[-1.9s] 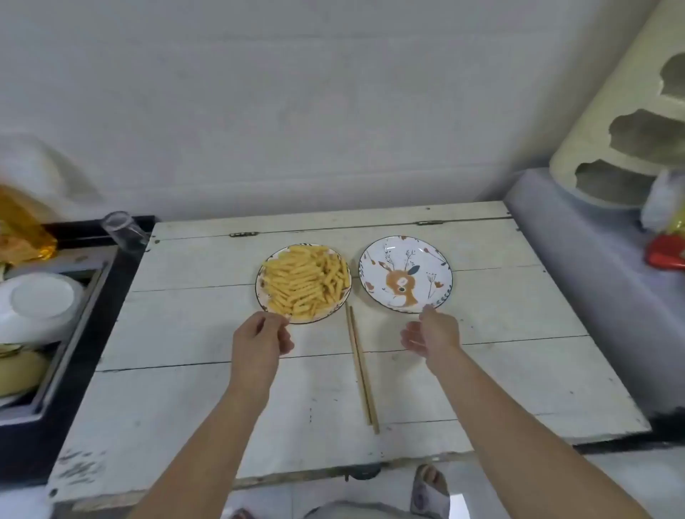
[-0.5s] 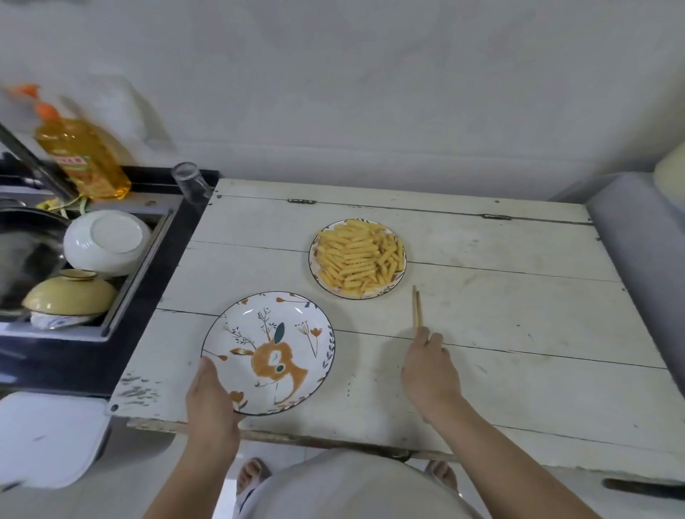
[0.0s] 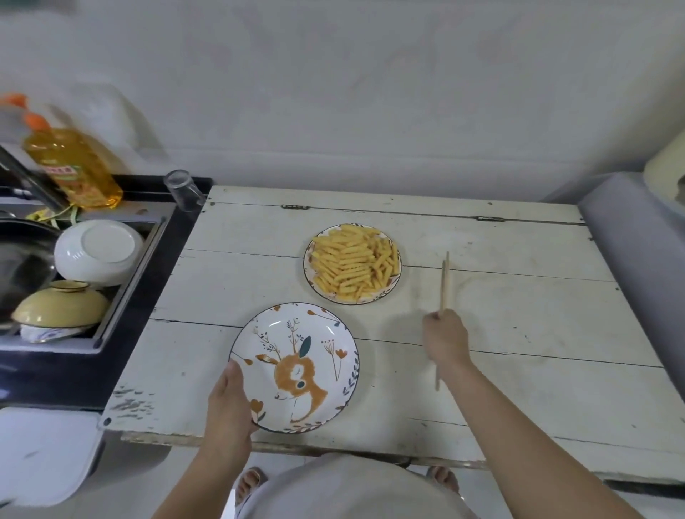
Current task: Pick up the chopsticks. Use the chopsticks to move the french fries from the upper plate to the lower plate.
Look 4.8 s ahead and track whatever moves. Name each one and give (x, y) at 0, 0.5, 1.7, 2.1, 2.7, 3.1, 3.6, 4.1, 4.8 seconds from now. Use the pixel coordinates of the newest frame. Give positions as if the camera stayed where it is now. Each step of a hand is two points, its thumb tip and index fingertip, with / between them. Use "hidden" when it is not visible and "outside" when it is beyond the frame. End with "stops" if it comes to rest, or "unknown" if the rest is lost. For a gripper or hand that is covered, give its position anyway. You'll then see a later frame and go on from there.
white plate with deer pattern: (294, 367) (317, 370) (387, 361) stops
pair of wooden chopsticks: (442, 319) (421, 280) (429, 261) (480, 245) (476, 286) (456, 293) (478, 292) (470, 295) (474, 288)
plate heaped with french fries: (352, 264) (368, 262) (398, 252) stops
crinkle-cut french fry: hidden hidden hidden hidden hidden hidden (395, 307) (391, 338) (391, 338)
left hand: (230, 363)/(254, 356) (255, 359)/(282, 360) (402, 309)/(404, 332) (382, 245)/(389, 269) (339, 282)/(347, 295) (343, 284)/(350, 302) (343, 286)/(350, 304) (348, 304)/(346, 316) (339, 299)/(341, 317)
right hand: (432, 318)/(428, 320) (409, 283)/(409, 288) (443, 243)/(429, 241) (474, 215)/(459, 239) (477, 265)/(456, 279) (447, 275)/(443, 283) (475, 274)/(462, 283) (469, 268)/(459, 288) (483, 267)/(458, 281)

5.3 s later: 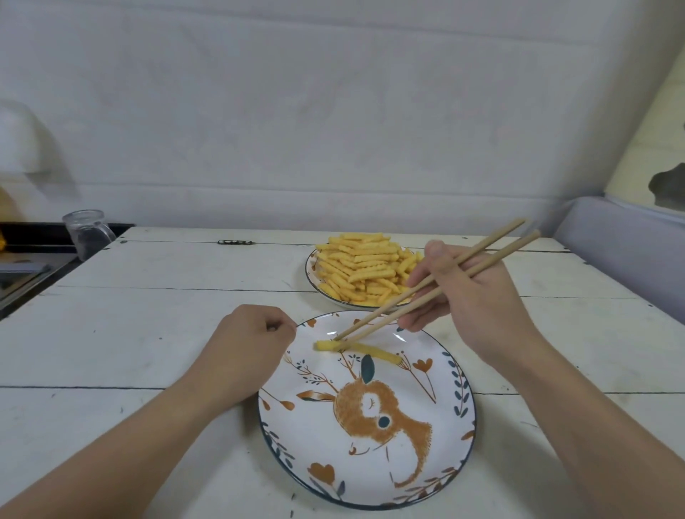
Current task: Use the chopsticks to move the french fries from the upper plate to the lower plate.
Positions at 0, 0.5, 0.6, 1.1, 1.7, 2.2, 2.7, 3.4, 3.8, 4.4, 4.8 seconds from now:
pair of wooden chopsticks: (437, 282) (480, 273) (475, 277) (493, 255) (480, 254) (465, 266) (496, 252) (457, 273) (492, 251) (472, 268) (474, 263)
short crinkle-cut french fry: hidden hidden hidden hidden (360, 298) (353, 328) (342, 339) stops
crinkle-cut french fry: hidden hidden hidden hidden hidden hidden hidden hidden (380, 282) (358, 357) (357, 355)
right hand: (429, 242)/(410, 284) (462, 229)/(457, 272) (459, 231)/(455, 275) (487, 209)/(466, 250) (484, 209)/(454, 251) (468, 218)/(441, 265) (498, 213)/(468, 249) (432, 248)/(424, 263) (483, 214)/(459, 249) (455, 228)/(445, 271) (478, 213)/(452, 258)

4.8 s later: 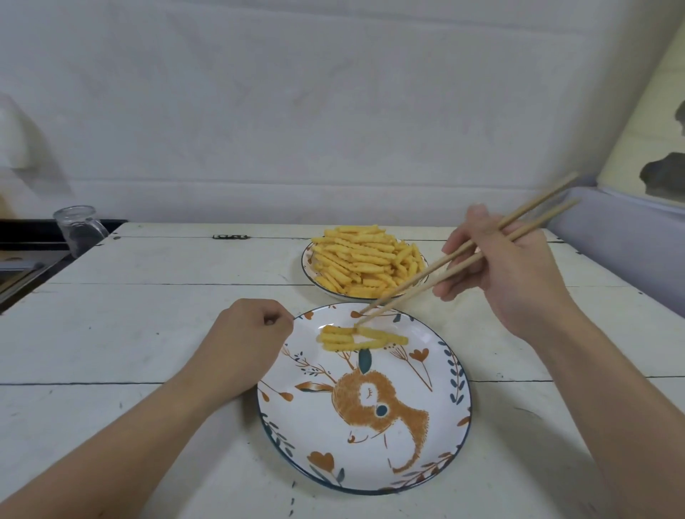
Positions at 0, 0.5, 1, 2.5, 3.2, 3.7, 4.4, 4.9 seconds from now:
pair of wooden chopsticks: (469, 253) (465, 253) (486, 246) (488, 242) (475, 244) (486, 243) (451, 276) (453, 205)
crinkle-cut french fry: hidden hidden (373, 318) (380, 341) stops
crinkle-cut french fry: hidden hidden hidden hidden (375, 258) (355, 306) (354, 358) (354, 355)
right hand: (472, 203)/(447, 249) (455, 221)/(435, 245) (486, 197)/(460, 250) (483, 204)/(460, 241) (471, 213)/(446, 235) (504, 187)/(466, 241) (440, 227)/(432, 275) (448, 169)/(426, 203)

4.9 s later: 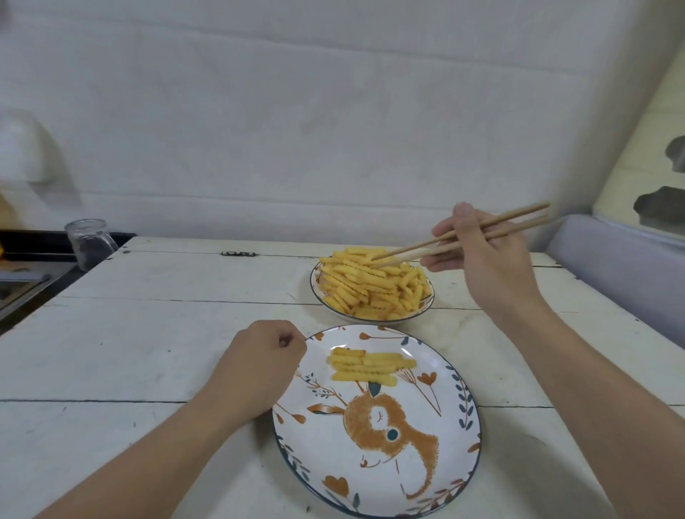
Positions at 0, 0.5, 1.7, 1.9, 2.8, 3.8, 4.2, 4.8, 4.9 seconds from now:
pair of wooden chopsticks: (462, 235) (453, 239) (465, 228) (466, 234) (455, 247) (473, 305) (479, 218) (464, 203) (475, 212)
long crinkle-cut french fry: hidden hidden (361, 269) (361, 270) (372, 281) (370, 388) stops
crinkle-cut french fry: hidden hidden hidden hidden (369, 255) (369, 255) (369, 255) (370, 248) (371, 277)
right hand: (458, 202)/(436, 233) (454, 201)/(432, 237) (474, 188)/(446, 227) (472, 194)/(448, 231) (453, 212)/(438, 243) (459, 263)/(449, 304) (481, 183)/(457, 217) (469, 161)/(443, 205) (479, 162)/(454, 213)

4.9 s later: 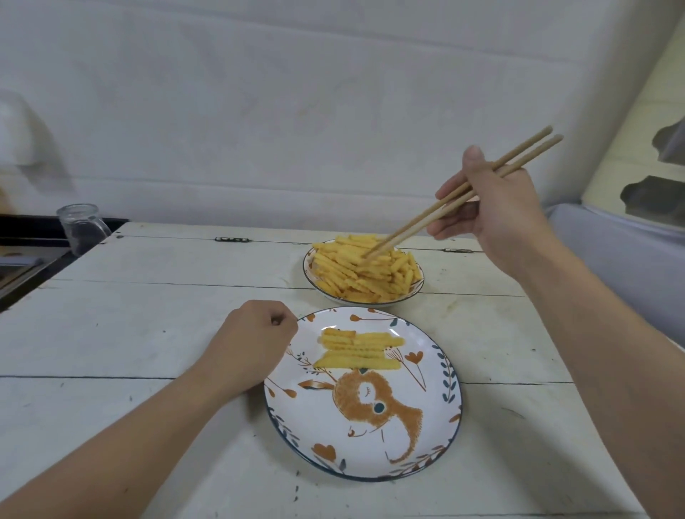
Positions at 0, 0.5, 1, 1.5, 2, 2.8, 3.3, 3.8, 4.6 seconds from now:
pair of wooden chopsticks: (461, 196) (448, 270) (464, 240) (430, 216) (451, 202) (489, 295) (489, 254) (424, 205) (462, 220)
crinkle-cut french fry: (361, 259) (362, 373) stops
long crinkle-cut french fry: hidden hidden hidden hidden (359, 253) (362, 388) (361, 381) stops
right hand: (467, 146)/(441, 197) (418, 238)/(427, 274) (447, 199)/(445, 237) (416, 189)/(410, 217) (451, 159)/(432, 202) (461, 246)/(458, 299) (472, 206)/(462, 255) (416, 174)/(407, 204) (452, 178)/(437, 219)

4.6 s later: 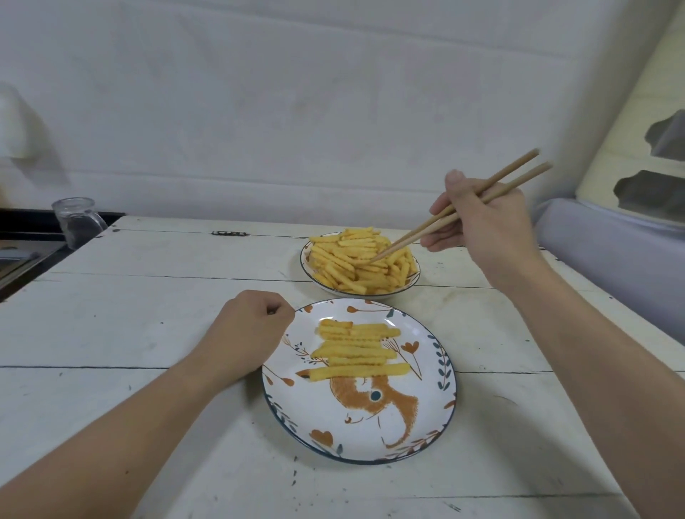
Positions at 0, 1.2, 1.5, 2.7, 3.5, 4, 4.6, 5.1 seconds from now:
pair of wooden chopsticks: (458, 211) (471, 280) (451, 287) (449, 228) (454, 276) (442, 283) (467, 232) (425, 234)
long crinkle-cut french fry: (371, 262) (368, 376) stops
right hand: (449, 170)/(433, 210) (450, 234)/(442, 283) (441, 233)/(431, 285) (451, 199)/(431, 225) (451, 219)/(436, 276) (429, 239)/(424, 284) (469, 202)/(443, 229) (418, 205)/(403, 228)

